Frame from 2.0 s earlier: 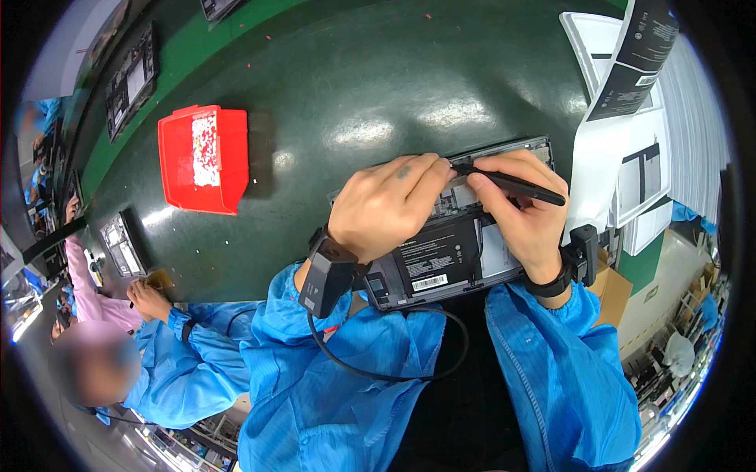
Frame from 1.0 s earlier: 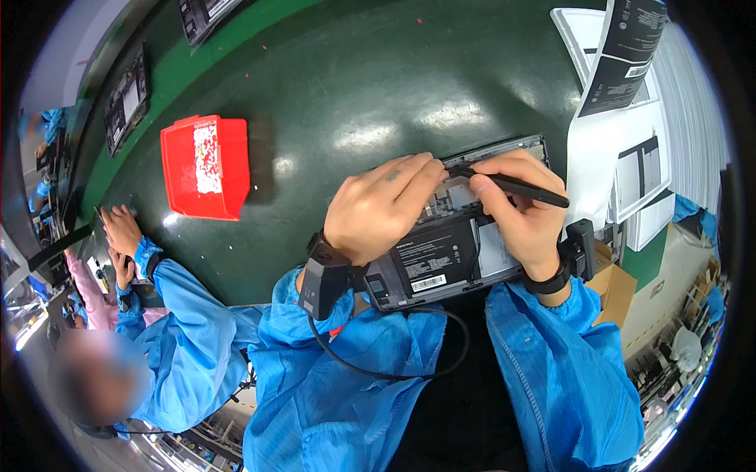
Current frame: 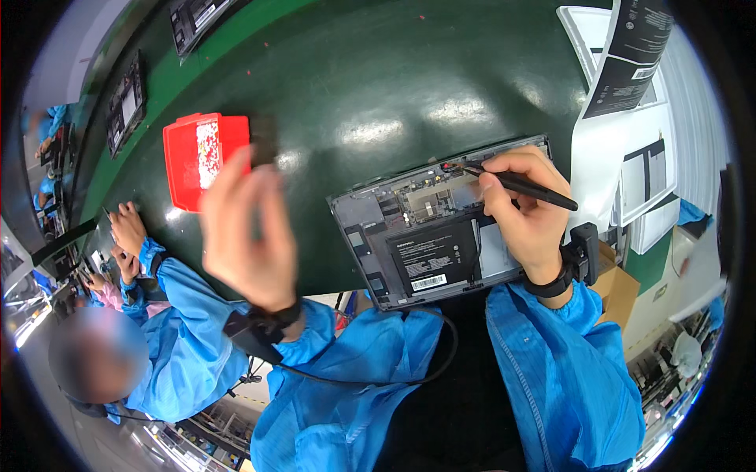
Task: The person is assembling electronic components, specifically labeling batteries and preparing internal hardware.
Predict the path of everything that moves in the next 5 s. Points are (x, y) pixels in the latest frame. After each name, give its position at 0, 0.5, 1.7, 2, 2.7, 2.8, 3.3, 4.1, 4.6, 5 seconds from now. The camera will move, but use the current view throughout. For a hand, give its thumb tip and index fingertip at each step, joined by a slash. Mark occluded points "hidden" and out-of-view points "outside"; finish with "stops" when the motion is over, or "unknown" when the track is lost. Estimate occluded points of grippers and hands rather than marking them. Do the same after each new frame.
black tweezers: (524, 188) (530, 179) (522, 177) (523, 176) (517, 180) (510, 183) (502, 188) (499, 191) (515, 183) (549, 199)
left hand: (273, 181)/(263, 167) (440, 174)/(443, 158) (430, 172)/(426, 157) (424, 189)/(444, 169) (416, 199)/(440, 171) (417, 199)/(439, 171) (418, 198)/(435, 172) (418, 198)/(434, 174) (416, 202)/(430, 177) (399, 209)/(405, 185)
right hand: (484, 181)/(488, 168) (488, 173)/(491, 159) (482, 170)/(481, 157) (481, 169)/(480, 157) (479, 172)/(479, 161) (471, 174)/(473, 163) (466, 182)/(465, 162) (463, 185)/(462, 168) (475, 178)/(477, 165) (503, 187)/(510, 170)

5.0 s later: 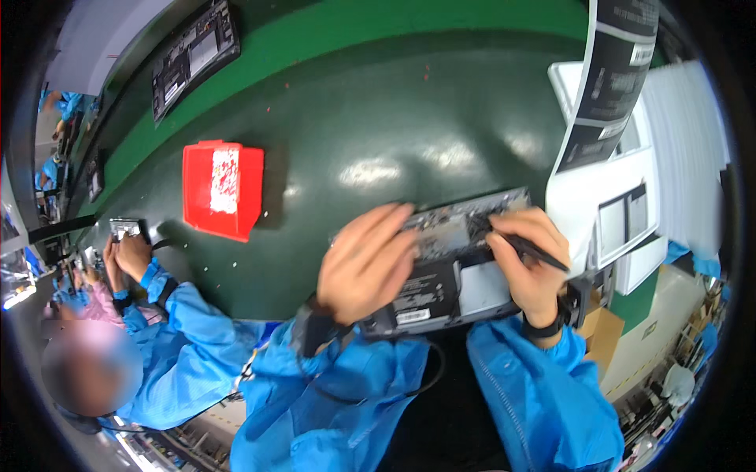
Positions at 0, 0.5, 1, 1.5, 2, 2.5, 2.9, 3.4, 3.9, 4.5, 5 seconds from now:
black tweezers: (529, 248) (561, 224) (633, 228) (608, 241) (607, 254) (608, 241) (626, 250) (597, 195) (555, 237) (506, 235) (501, 234)
open tablet with exposed battery: (439, 262) (456, 236) (430, 39) (351, 7) stops
open tablet with exposed battery: hidden (599, 5) (599, 5) (610, 15) (619, 23) (603, 21) (537, 18) (420, 202) (431, 244) (443, 269) (443, 269)
left hand: (403, 252)/(411, 232) (373, 259)/(359, 215) (343, 45)/(341, 29) (492, 76)/(491, 54) (576, 36)/(580, 17) (548, 29)/(533, 6) (456, 19)/(448, 0) (328, 240)/(325, 227) (436, 185)/(423, 175) (435, 232)/(441, 219) (439, 231)/(444, 216)
right hand: (492, 238)/(498, 224) (535, 224)/(540, 213) (620, 215)/(624, 209) (596, 225)/(605, 223) (596, 231)/(605, 231) (599, 220)/(603, 221) (618, 227)/(617, 226) (573, 185)/(574, 172) (527, 233)/(531, 220) (474, 232)/(478, 219) (469, 229)/(473, 219)

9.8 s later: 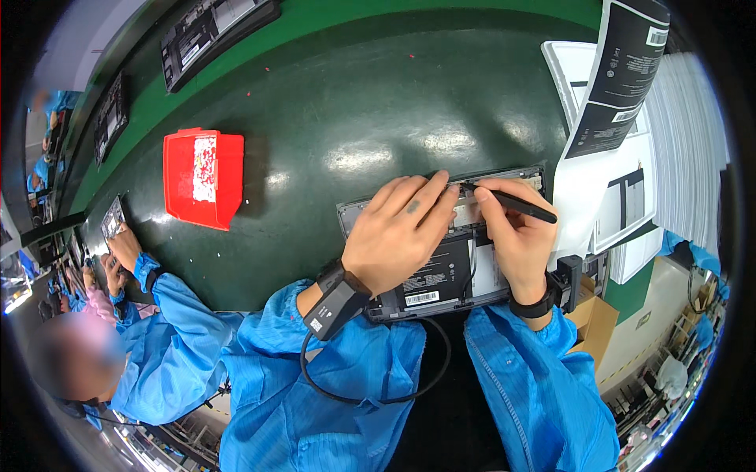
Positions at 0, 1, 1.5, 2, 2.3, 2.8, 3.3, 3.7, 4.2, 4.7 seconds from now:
black tweezers: (510, 202) (500, 209) (512, 202) (599, 175) (657, 209) (642, 225) (634, 231) (632, 223) (642, 214) (576, 180)
open tablet with exposed battery: (444, 243) (444, 243) (444, 243) (451, 206) (421, 38) outside stops
open tablet with exposed battery: hidden hidden hidden outside outside outside outside outside (537, 12) (442, 186)
left hand: (442, 217)/(450, 191) (438, 216)/(446, 196) (334, 230)/(328, 211) (369, 223)/(354, 167) (330, 57)/(321, 30) (510, 12)/outside (587, 13)/outside outside (456, 24)/outside (367, 260)/(319, 191)
right hand: (481, 196)/(482, 183) (470, 201)/(472, 188) (477, 193)/(479, 182) (588, 168)/(602, 138) (655, 193)/(665, 183) (639, 209)/(661, 211) (633, 214)/(654, 218) (631, 207)/(652, 211) (636, 196)/(654, 193) (562, 170)/(585, 143)

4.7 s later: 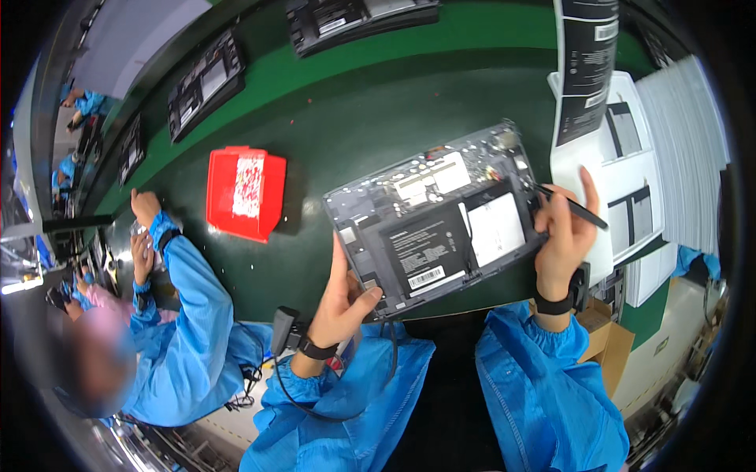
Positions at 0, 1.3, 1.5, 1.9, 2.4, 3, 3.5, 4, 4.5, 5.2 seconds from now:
black tweezers: (573, 206) (502, 240) (502, 240) (515, 235) (515, 235) (514, 230) (514, 229) (513, 230) (513, 233) (507, 240)
open tablet with exposed battery: (437, 221) (451, 273) stops
left hand: (373, 290)/(331, 226) (442, 239)/(445, 224) (444, 239)/(445, 223) (457, 235)/(458, 221) (458, 234)/(456, 221) (450, 236)/(450, 224) (444, 233)/(441, 221) (447, 248)/(455, 228) (445, 254)/(456, 225) (440, 255)/(451, 234)
right hand: (558, 198)/(581, 168) (470, 239)/(474, 224) (471, 239)/(475, 224) (485, 236)/(489, 221) (484, 233)/(485, 221) (482, 229)/(484, 219) (480, 229)/(481, 219) (483, 228)/(484, 219) (483, 230)/(485, 219) (476, 235)/(478, 223)

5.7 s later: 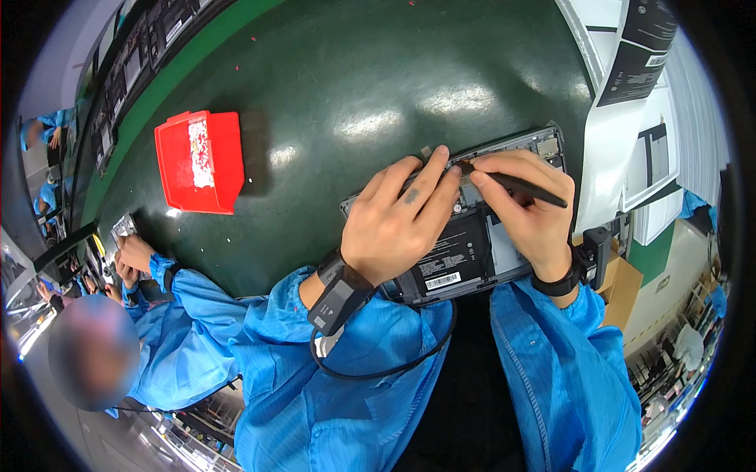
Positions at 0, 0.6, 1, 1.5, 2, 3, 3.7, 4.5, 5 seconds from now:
black tweezers: (516, 184) (513, 187) (532, 175) (530, 178) (512, 183) (649, 144) (657, 178) (653, 203) (652, 182)
open tablet with exposed battery: (456, 216) (456, 216) (456, 216) (456, 216) (456, 216) (458, 136) outside stops
left hand: (440, 195)/(451, 172) (437, 195)/(448, 174) (437, 194)/(458, 165) (441, 195)/(457, 167) (439, 195)/(449, 173) (365, 166)/(341, 110) outside outside outside
right hand: (480, 178)/(480, 162) (477, 182)/(477, 166) (493, 168)/(496, 155) (489, 171)/(492, 156) (478, 178)/(478, 162) (648, 137)/(654, 110) (653, 165)/(677, 166) (647, 188)/(657, 190) (652, 167)/(655, 167)

